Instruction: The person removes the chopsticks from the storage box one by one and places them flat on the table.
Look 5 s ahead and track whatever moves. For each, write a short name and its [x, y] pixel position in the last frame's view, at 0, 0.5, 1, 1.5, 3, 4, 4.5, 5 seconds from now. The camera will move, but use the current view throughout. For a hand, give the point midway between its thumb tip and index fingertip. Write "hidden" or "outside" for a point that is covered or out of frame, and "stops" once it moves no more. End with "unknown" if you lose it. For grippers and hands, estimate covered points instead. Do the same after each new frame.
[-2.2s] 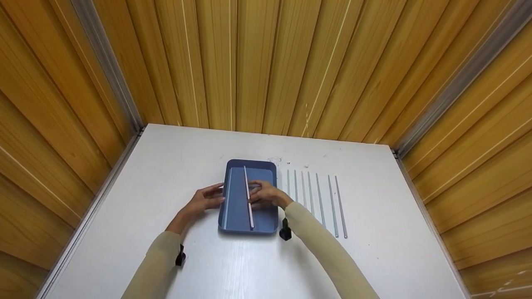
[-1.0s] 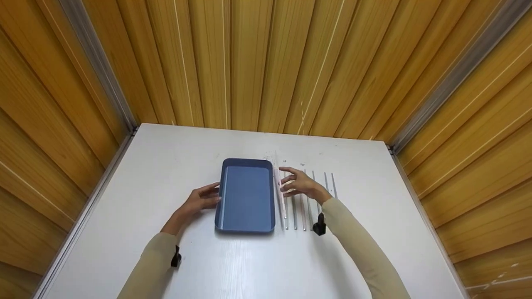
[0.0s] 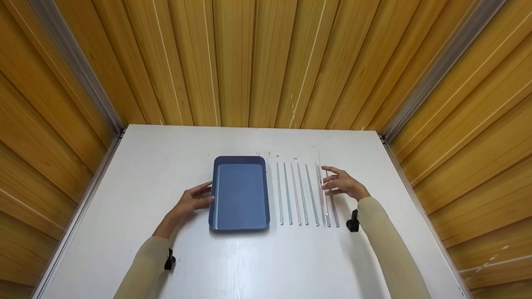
pink chopstick: [322, 183] [339, 189] [345, 199] [341, 197] stops
right hand: [327, 180] [344, 187] [350, 196] [345, 195] [327, 180] [251, 183] [231, 190] [225, 192]

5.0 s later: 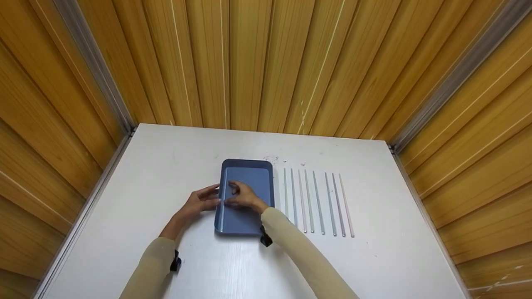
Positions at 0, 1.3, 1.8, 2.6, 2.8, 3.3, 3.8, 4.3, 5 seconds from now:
light blue chopstick: [224, 199] [232, 199] [241, 197] [271, 188] [277, 187] [299, 184] [326, 187] [351, 195] [361, 207]
right hand: [231, 195] [236, 194] [246, 194] [275, 184] [282, 183] [304, 179] [331, 183] [355, 192] [365, 205]

